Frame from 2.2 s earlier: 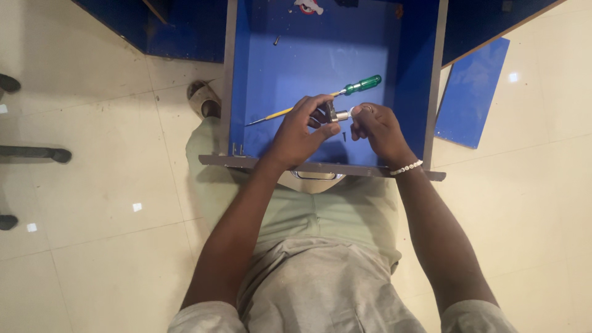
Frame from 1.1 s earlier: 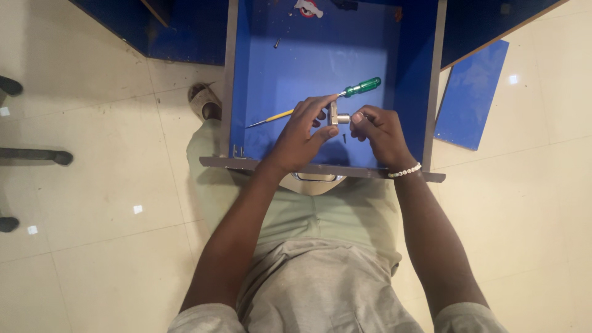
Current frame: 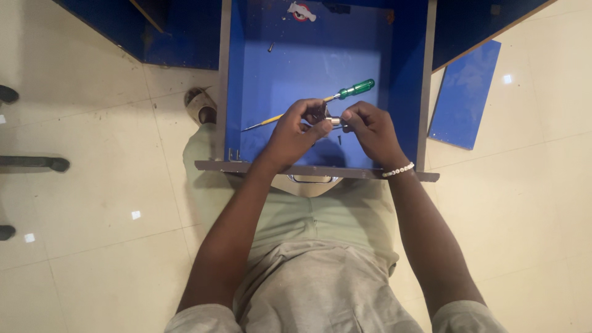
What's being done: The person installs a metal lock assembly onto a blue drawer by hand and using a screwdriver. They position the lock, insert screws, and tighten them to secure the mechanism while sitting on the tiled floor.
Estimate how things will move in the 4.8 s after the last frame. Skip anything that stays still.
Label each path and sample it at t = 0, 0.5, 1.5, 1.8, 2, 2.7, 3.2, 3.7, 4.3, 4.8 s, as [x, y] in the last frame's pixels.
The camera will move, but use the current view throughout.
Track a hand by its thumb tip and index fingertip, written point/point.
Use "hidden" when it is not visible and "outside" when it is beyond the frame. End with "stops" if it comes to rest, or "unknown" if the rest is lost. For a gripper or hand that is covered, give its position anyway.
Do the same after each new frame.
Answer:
metal drawer lock: [327, 117] [321, 120] [321, 119] [317, 116] [322, 118] [323, 114] [321, 114] [320, 114] [322, 122] [317, 126]
small keys on a ring: [342, 124] [334, 134] [325, 141] [322, 140] [326, 142] [325, 128] [331, 125] [330, 124] [322, 142] [317, 147]
left hand: [331, 124]/[325, 105] [314, 114]/[325, 108] [310, 116]/[319, 110] [309, 113]/[315, 105] [314, 115]/[322, 110] [315, 111]/[319, 108] [317, 113]/[318, 107] [314, 115]/[316, 106] [317, 119]/[325, 111] [310, 123]/[316, 114]
right hand: [345, 113]/[344, 123] [353, 110]/[340, 124] [339, 120]/[338, 118] [324, 131]/[325, 134] [324, 136]/[327, 136] [325, 135]/[325, 143] [326, 132]/[331, 134] [324, 131]/[331, 121] [375, 92]/[369, 109] [347, 118]/[345, 123]

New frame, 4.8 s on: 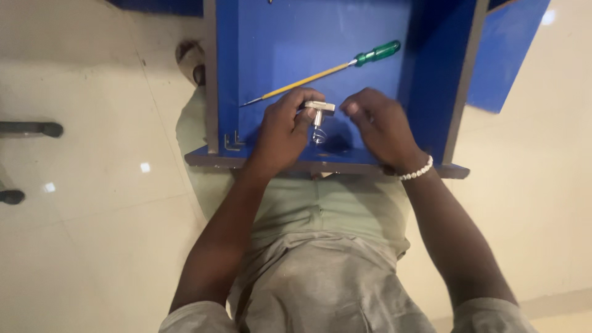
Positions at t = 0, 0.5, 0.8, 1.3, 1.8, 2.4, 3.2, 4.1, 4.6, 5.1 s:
metal drawer lock: [319, 110] [302, 98] [301, 92] [299, 89] [319, 111] [329, 118] [312, 108] stops
small keys on a ring: [318, 135] [308, 120] [308, 114] [305, 112] [314, 135] [337, 138] [322, 127] [325, 122] stops
left hand: [311, 107]/[318, 96] [296, 99]/[299, 86] [295, 95]/[297, 82] [292, 93]/[295, 82] [307, 106]/[313, 95] [318, 121]/[318, 109] [305, 108]/[304, 98] [305, 111]/[291, 90] stops
right hand: [355, 101]/[353, 106] [352, 154]/[334, 143] [352, 150]/[334, 142] [353, 142]/[332, 131] [337, 124]/[332, 97] [339, 117]/[338, 101] [313, 139]/[323, 122] [328, 111]/[328, 131] [317, 131]/[319, 114] [330, 128]/[318, 125]

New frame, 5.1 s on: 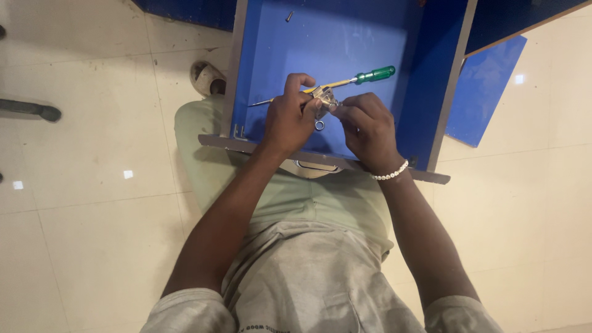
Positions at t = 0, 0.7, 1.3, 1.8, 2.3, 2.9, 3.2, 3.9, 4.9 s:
metal drawer lock: [324, 97] [324, 99] [323, 98] [322, 95] [327, 93] [335, 102] [331, 98] [326, 100] [325, 97]
small keys on a ring: [337, 105] [333, 120] [334, 110] [339, 111] [346, 106] [351, 110] [350, 104] [340, 101] [341, 112]
left hand: [320, 100]/[309, 81] [321, 102]/[312, 74] [317, 98]/[306, 78] [314, 95]/[301, 76] [321, 93]/[307, 78] [335, 116]/[336, 88] [327, 94]/[329, 83] [319, 83]/[332, 91] [328, 94]/[329, 81]
right hand: [342, 115]/[334, 109] [340, 113]/[346, 100] [336, 114]/[336, 112] [330, 115]/[336, 108] [335, 111]/[344, 105] [355, 96]/[355, 96] [343, 108]/[351, 100] [339, 103]/[344, 93] [336, 108]/[343, 105]

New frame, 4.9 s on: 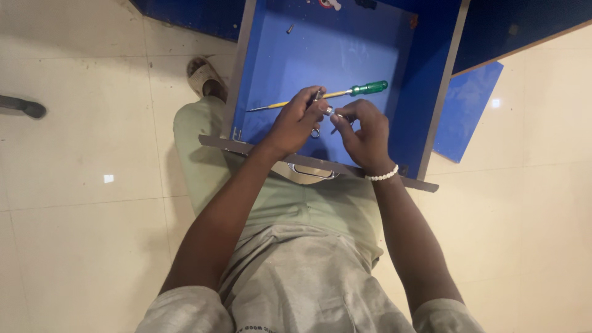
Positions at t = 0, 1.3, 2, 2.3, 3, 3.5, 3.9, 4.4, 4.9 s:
metal drawer lock: [323, 105] [329, 122] [327, 146] [326, 147] [325, 152] [328, 159] stops
small keys on a ring: [339, 120] [362, 114] hidden hidden [345, 146] hidden hidden hidden hidden
left hand: [326, 103]/[326, 91] [326, 115]/[331, 100] [318, 142]/[324, 134] [318, 145]/[321, 138] [315, 146]/[320, 147] [318, 157]/[317, 153] stops
right hand: [334, 116]/[341, 113] [358, 118]/[360, 96] [328, 150]/[331, 141] [327, 156]/[333, 145] [331, 160]/[337, 151] [336, 154]/[328, 153] [335, 162]/[328, 158] [333, 161]/[329, 159] [334, 162]/[333, 160]

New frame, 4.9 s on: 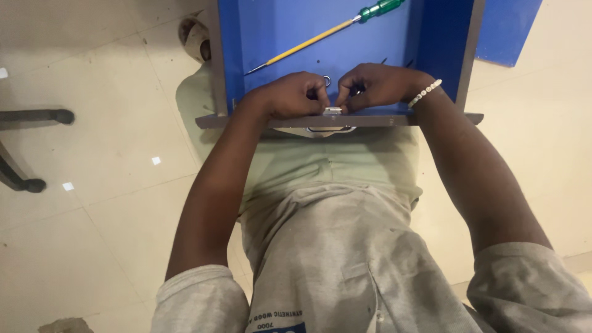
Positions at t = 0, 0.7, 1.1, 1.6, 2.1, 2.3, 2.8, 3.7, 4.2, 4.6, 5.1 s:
metal drawer lock: [333, 110] [334, 100] [336, 100] [342, 101] [340, 104] [340, 104] [337, 95] [339, 64] [334, 42] [333, 51] [328, 48]
small keys on a ring: hidden [354, 79] [355, 80] [362, 80] [366, 84] [367, 86] [370, 91] [381, 68] [388, 53] [374, 63] [369, 49]
blue drawer with metal handle: [341, 43] [341, 43] [341, 43] [341, 43] [341, 43] [341, 43] [341, 43] [343, 39] [335, 9] stops
left hand: [322, 110]/[323, 108] [324, 96]/[331, 91] [327, 100]/[329, 95] [326, 101]/[331, 97] [327, 108]/[331, 90] [328, 110]/[332, 91] [326, 100]/[327, 86] [330, 67]/[328, 52] [328, 40]/[327, 32] [326, 49]/[327, 33] [321, 57]/[322, 36]
right hand: [345, 111]/[344, 109] [347, 97]/[338, 92] [347, 101]/[337, 94] [355, 104]/[342, 93] [351, 110]/[341, 93] [353, 109]/[339, 93] [344, 105]/[345, 88] [352, 73]/[353, 55] [352, 70]/[352, 34] [328, 71]/[333, 51] [340, 68]/[347, 29]

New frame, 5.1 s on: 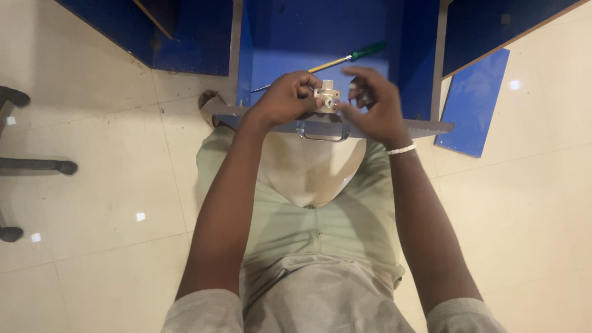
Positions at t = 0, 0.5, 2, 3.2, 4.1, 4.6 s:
metal drawer lock: [327, 98] [332, 106] [334, 111] [337, 111] [345, 109] [334, 97]
small keys on a ring: [360, 94] [353, 99] hidden [353, 106] hidden hidden
left hand: [321, 104]/[322, 90] [326, 110]/[321, 97] [326, 110]/[326, 107] [333, 119]/[326, 110] [343, 112]/[348, 96] [332, 95]/[328, 92]
right hand: [337, 109]/[343, 79] [335, 108]/[336, 97] [338, 114]/[341, 110] [341, 117]/[341, 110] [353, 95]/[347, 94] [374, 194]/[370, 174]

